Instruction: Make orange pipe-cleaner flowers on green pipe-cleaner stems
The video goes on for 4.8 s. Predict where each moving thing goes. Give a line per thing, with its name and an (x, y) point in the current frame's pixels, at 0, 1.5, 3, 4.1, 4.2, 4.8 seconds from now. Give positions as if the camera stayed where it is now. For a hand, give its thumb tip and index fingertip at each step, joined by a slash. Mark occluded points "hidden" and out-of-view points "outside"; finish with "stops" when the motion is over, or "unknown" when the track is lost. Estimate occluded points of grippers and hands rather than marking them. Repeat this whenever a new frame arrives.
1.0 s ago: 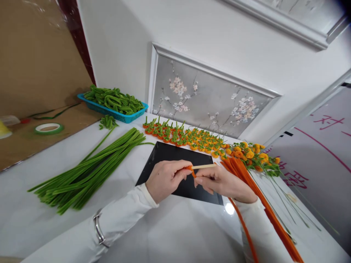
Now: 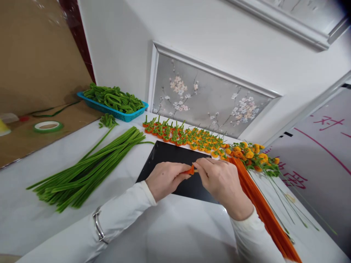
wooden stick: (190, 170) (191, 174) (185, 162) (185, 169) (187, 172) (185, 161)
orange pipe cleaner: (191, 171) (191, 172) (186, 165) (186, 170) (188, 170) (186, 162)
left hand: (190, 175)/(193, 175) (191, 175)/(189, 180) (186, 165)/(187, 163) (183, 170)/(187, 173) (185, 172)/(187, 176) (186, 166)/(189, 164)
right hand: (197, 163)/(200, 169) (195, 165)/(197, 173) (193, 180)/(195, 190) (193, 167)/(191, 172) (193, 162)/(192, 167) (194, 176)/(198, 186)

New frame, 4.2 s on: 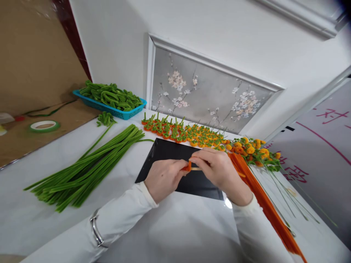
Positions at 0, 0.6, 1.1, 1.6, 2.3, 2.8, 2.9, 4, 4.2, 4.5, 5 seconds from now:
wooden stick: (186, 169) (184, 158) (187, 160) (184, 159) (186, 166) (188, 173) (190, 173) (190, 168) (189, 169) (189, 169) (188, 158)
orange pipe cleaner: (188, 167) (185, 159) (186, 161) (187, 161) (188, 168) (192, 172) (192, 172) (189, 169) (189, 170) (193, 170) (190, 158)
left hand: (185, 169)/(186, 173) (185, 163)/(188, 161) (190, 164)/(190, 168) (185, 160)/(181, 170) (186, 168)/(190, 170) (191, 174)/(191, 176) (191, 174)/(193, 174) (193, 173)/(196, 173) (193, 174)/(198, 172) (193, 168)/(198, 173) (188, 162)/(196, 158)
right hand: (192, 159)/(191, 164) (193, 173)/(198, 183) (194, 174)/(200, 183) (194, 176)/(206, 186) (197, 168)/(194, 172) (197, 166)/(203, 176) (197, 168)/(204, 178) (196, 175)/(197, 185) (196, 175)/(198, 185) (195, 176)/(197, 184) (190, 164)/(191, 154)

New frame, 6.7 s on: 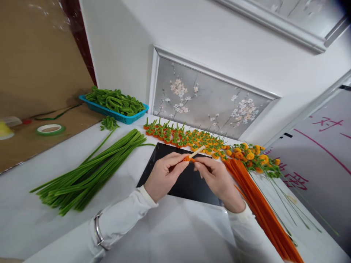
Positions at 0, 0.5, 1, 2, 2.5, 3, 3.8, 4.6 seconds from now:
wooden stick: (186, 159) (184, 166) (188, 175) (189, 176) (187, 170) (188, 171) (188, 176) (192, 184)
orange pipe cleaner: (188, 159) (190, 169) (193, 174) (194, 177) (188, 170) (190, 170) (191, 175) (199, 181)
left hand: (186, 163)/(192, 157) (186, 166)/(191, 164) (191, 175)/(194, 175) (190, 175)/(196, 175) (191, 172)/(195, 170) (193, 167)/(197, 169) (198, 182)/(201, 179) (202, 182)/(202, 196)
right hand: (195, 164)/(193, 166) (200, 177)/(198, 183) (199, 162)/(202, 169) (202, 167)/(200, 172) (199, 174)/(202, 183) (205, 173)/(209, 183) (202, 171)/(199, 175) (199, 168)/(202, 175)

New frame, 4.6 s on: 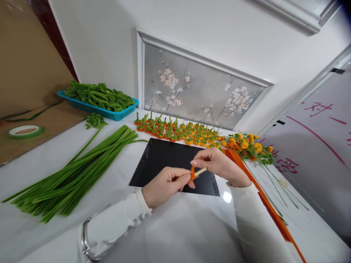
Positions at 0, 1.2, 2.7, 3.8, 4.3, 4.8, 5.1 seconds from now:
wooden stick: (184, 179) (181, 173) (179, 171) (175, 168) (178, 175) (179, 175) (175, 166)
orange pipe cleaner: (191, 175) (186, 171) (183, 170) (179, 165) (183, 174) (184, 173) (178, 163)
left hand: (194, 176)/(195, 190) (188, 176)/(192, 175) (186, 174)/(192, 167) (186, 170)/(187, 157) (185, 177)/(194, 173) (188, 178)/(194, 170) (185, 168)/(184, 153)

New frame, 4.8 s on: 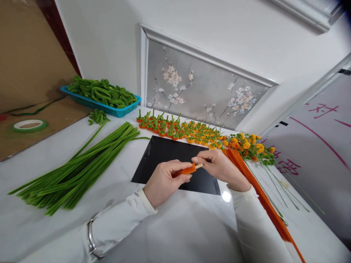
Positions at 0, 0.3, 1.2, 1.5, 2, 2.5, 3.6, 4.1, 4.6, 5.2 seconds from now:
wooden stick: (181, 172) (177, 164) (181, 171) (183, 174) (178, 167) (178, 169) (178, 169) (176, 168) (180, 174) (180, 177)
orange pipe cleaner: (186, 171) (181, 160) (186, 171) (188, 174) (182, 164) (181, 168) (184, 166) (181, 167) (187, 165) (186, 170)
left hand: (191, 175)/(196, 168) (187, 166)/(186, 151) (187, 175)/(196, 166) (190, 176)/(199, 168) (189, 171)/(191, 154) (185, 170)/(193, 160) (190, 171)/(194, 172) (190, 170)/(190, 172) (192, 165)/(189, 177) (187, 168)/(186, 180)
right hand: (194, 159)/(202, 170) (195, 160)/(198, 171) (193, 159)/(192, 163) (194, 158)/(200, 169) (197, 161)/(199, 173) (190, 166)/(196, 172) (190, 165)/(193, 169) (191, 164)/(191, 172) (194, 166)/(187, 159) (194, 163)/(183, 160)

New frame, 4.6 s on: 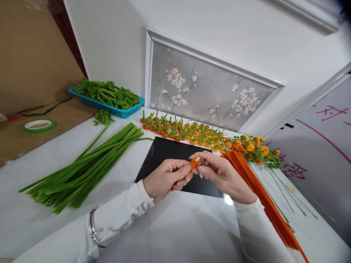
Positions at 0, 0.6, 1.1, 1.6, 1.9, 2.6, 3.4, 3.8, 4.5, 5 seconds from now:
wooden stick: (184, 175) (184, 178) (184, 177) (181, 178) (181, 179) (180, 180) (180, 159) (186, 163) (187, 161) (189, 162)
orange pipe cleaner: (191, 167) (190, 171) (189, 170) (185, 173) (185, 173) (182, 176) (179, 156) (184, 155) (186, 154) (191, 157)
left hand: (196, 167)/(193, 179) (191, 170)/(190, 182) (190, 162)/(189, 180) (192, 164)/(183, 181) (193, 164)/(183, 181) (192, 164)/(189, 179) (176, 144)/(185, 146) (188, 155)/(190, 161) (189, 161)/(194, 159) (192, 164)/(195, 163)
right hand: (198, 167)/(191, 160) (198, 165)/(187, 162) (195, 163)/(188, 168) (194, 164)/(188, 172) (194, 163)/(190, 174) (192, 163)/(190, 171) (181, 180)/(185, 189) (188, 179)/(193, 198) (190, 175)/(184, 187) (200, 159)/(193, 155)

